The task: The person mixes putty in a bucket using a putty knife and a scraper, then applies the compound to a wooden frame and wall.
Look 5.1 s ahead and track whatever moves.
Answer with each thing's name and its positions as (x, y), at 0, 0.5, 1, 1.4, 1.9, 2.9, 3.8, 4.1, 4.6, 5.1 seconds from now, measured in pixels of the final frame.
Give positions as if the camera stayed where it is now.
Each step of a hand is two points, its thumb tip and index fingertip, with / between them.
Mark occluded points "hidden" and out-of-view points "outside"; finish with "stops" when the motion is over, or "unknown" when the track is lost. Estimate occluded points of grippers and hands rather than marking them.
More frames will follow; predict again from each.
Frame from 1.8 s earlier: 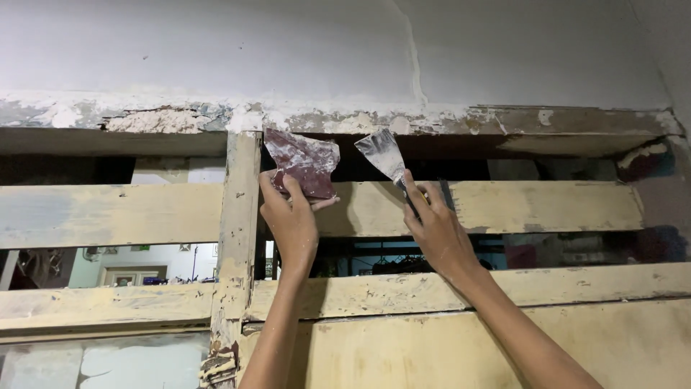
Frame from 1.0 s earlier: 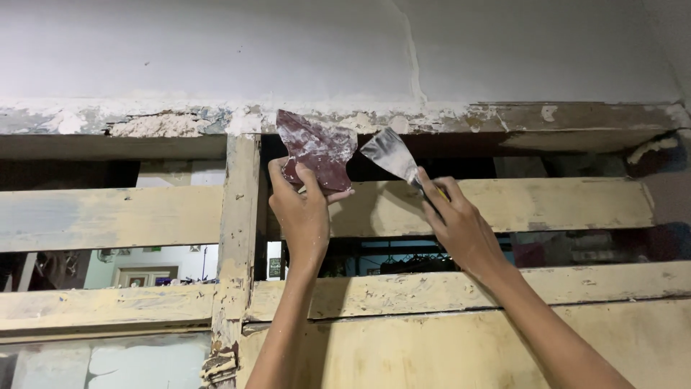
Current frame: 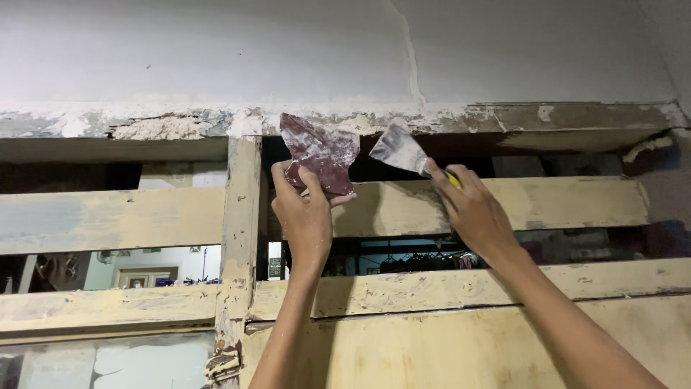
maroon plastic scraper: (320, 155) (321, 158) (332, 161) (369, 166) (364, 165) (378, 136) (335, 148) (337, 150) (340, 154) (345, 163)
putty knife with black and yellow handle: (424, 165) (429, 152) (464, 149) (438, 160) (440, 173) (414, 161) (423, 162) (425, 167) (437, 168) (426, 175)
left hand: (310, 165)/(309, 163) (312, 172)/(310, 168) (322, 175)/(320, 173) (348, 174)/(351, 174) (341, 172)/(345, 174) (384, 172)/(376, 162) (331, 159)/(326, 162) (333, 162)/(326, 163) (335, 167)/(331, 168) (338, 174)/(335, 178)
right hand: (442, 192)/(428, 159) (445, 184)/(433, 149) (475, 172)/(464, 148) (462, 178)/(436, 165) (463, 186)/(445, 176) (429, 183)/(412, 182) (434, 190)/(434, 155) (436, 198)/(434, 162) (452, 189)/(447, 158) (438, 198)/(436, 167)

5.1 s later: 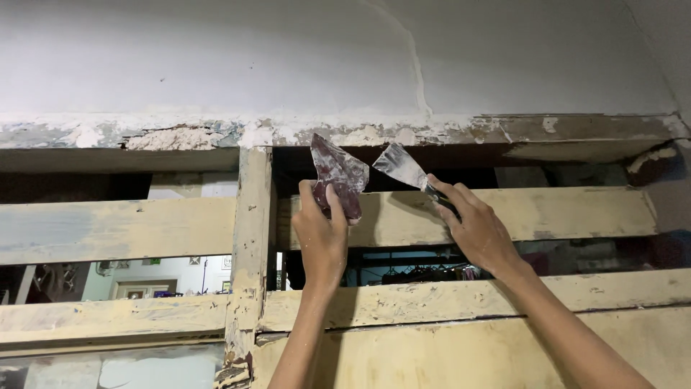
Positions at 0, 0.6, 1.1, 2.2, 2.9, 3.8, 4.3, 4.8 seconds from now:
maroon plastic scraper: (339, 176) (333, 178) (337, 181) (335, 184) (334, 190) (335, 194) (335, 199) (335, 203)
putty knife with black and yellow handle: (423, 184) (419, 190) (422, 194) (427, 181) (416, 177) (441, 174) (430, 173) (436, 183)
left hand: (333, 186)/(331, 191) (329, 189)/(327, 189) (330, 191)/(330, 194) (329, 194)/(328, 196) (327, 200)/(327, 202) (327, 205)/(327, 208) (328, 209)/(325, 208) (327, 212)/(325, 210)
right hand: (436, 207)/(433, 176) (434, 214)/(426, 180) (438, 216)/(431, 184) (440, 205)/(434, 173) (428, 201)/(423, 168) (451, 200)/(447, 168) (437, 198)/(436, 170) (440, 208)/(444, 178)

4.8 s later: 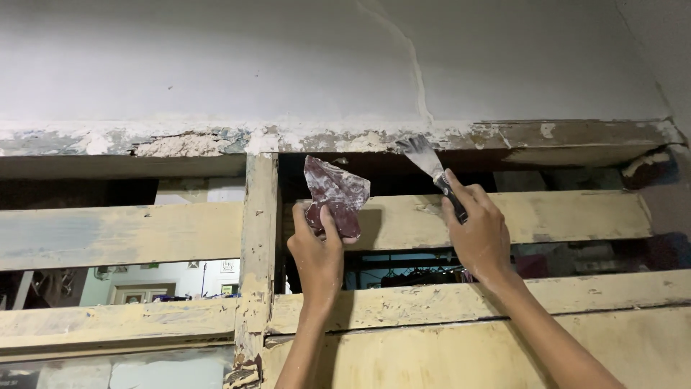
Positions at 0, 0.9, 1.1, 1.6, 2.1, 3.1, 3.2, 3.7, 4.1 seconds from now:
maroon plastic scraper: (336, 197) (431, 219) (481, 221) outside outside outside outside outside outside
putty knife with black and yellow handle: (438, 175) (518, 207) (555, 229) outside outside outside outside outside outside
left hand: (328, 206)/(326, 204) (411, 232)/(412, 238) (460, 233)/(461, 241) outside outside outside outside outside outside
right hand: (443, 201)/(447, 170) (557, 223)/(518, 215) (607, 244)/(555, 236) outside outside outside outside outside outside

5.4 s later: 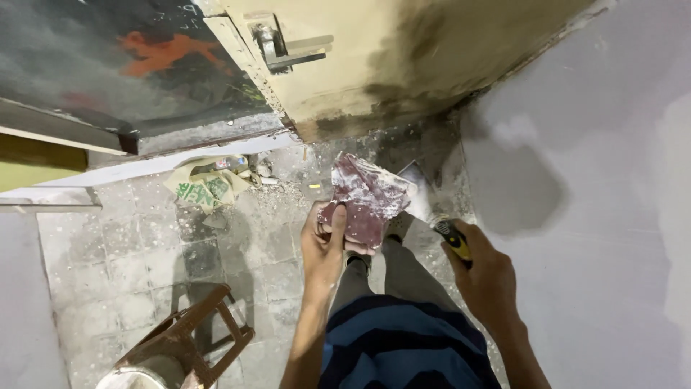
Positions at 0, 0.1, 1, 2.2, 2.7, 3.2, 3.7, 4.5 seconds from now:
maroon plastic scraper: (366, 200) (357, 193) (368, 196) (379, 176) (377, 139) hidden hidden hidden
putty knife with black and yellow handle: (437, 221) (427, 223) (422, 222) (403, 194) (486, 161) hidden hidden hidden
left hand: (343, 209)/(350, 202) (334, 202)/(341, 196) (343, 204)/(345, 199) (380, 196)/(374, 188) (366, 166)/(360, 160) unknown
right hand: (444, 245)/(456, 221) (440, 249)/(447, 226) (445, 241)/(421, 241) (408, 218)/(387, 207) (489, 190)/(462, 172) unknown

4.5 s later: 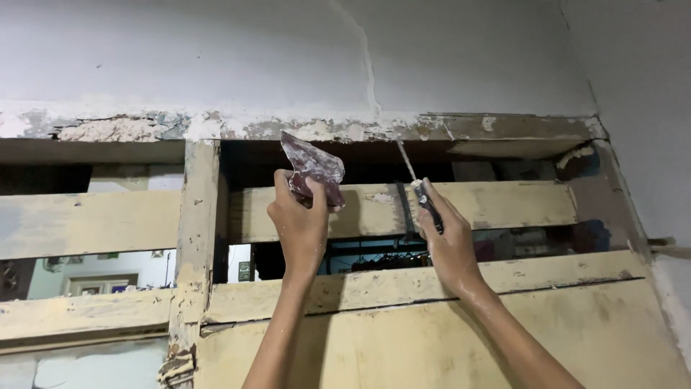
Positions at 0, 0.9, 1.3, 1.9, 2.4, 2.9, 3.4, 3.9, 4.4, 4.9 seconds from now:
maroon plastic scraper: (313, 171) (322, 156) (329, 131) (342, 138) (331, 138) (325, 137) (326, 145) (321, 147) (322, 154) (323, 162)
putty knife with black and yellow handle: (416, 183) (397, 188) (392, 188) (389, 189) (419, 198) (399, 194) (399, 194) (397, 194) (410, 191) (414, 191)
left hand: (315, 175)/(311, 182) (321, 164)/(317, 159) (324, 139)/(322, 135) (332, 137)/(326, 133) (320, 136)/(318, 139) (311, 138)/(307, 140) (315, 149)/(301, 136) (311, 153)/(289, 136) (312, 162)/(293, 147) (312, 170)/(295, 158)
right hand: (420, 210)/(426, 178) (405, 217)/(407, 180) (402, 219)/(404, 180) (398, 220)/(401, 179) (430, 229)/(432, 190) (404, 225)/(410, 185) (404, 224)/(408, 186) (402, 222)/(405, 186) (427, 207)/(408, 199) (430, 207)/(414, 193)

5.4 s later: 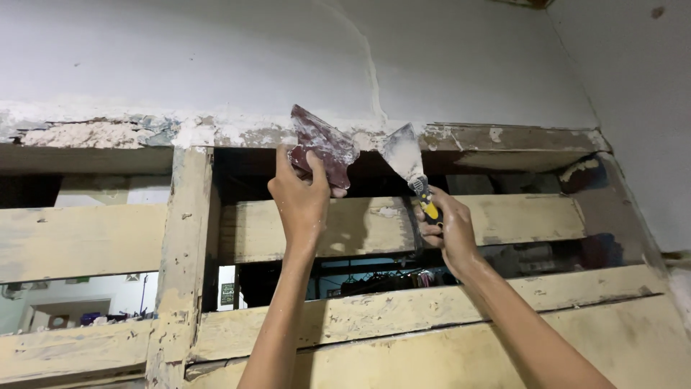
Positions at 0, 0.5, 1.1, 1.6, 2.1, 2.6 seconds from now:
maroon plastic scraper: (323, 148) (324, 160) (329, 171) (333, 173) (368, 207) outside
putty knife with black and yellow handle: (417, 180) (419, 185) (417, 190) (419, 188) (481, 239) outside
left hand: (312, 152)/(298, 143) (314, 162)/(312, 165) (318, 176)/(315, 179) (319, 177)/(314, 178) (350, 221)/(342, 220) outside
right hand: (435, 196)/(415, 188) (438, 198)/(420, 190) (437, 204)/(418, 197) (428, 217)/(425, 198) (490, 279)/(486, 250) outside

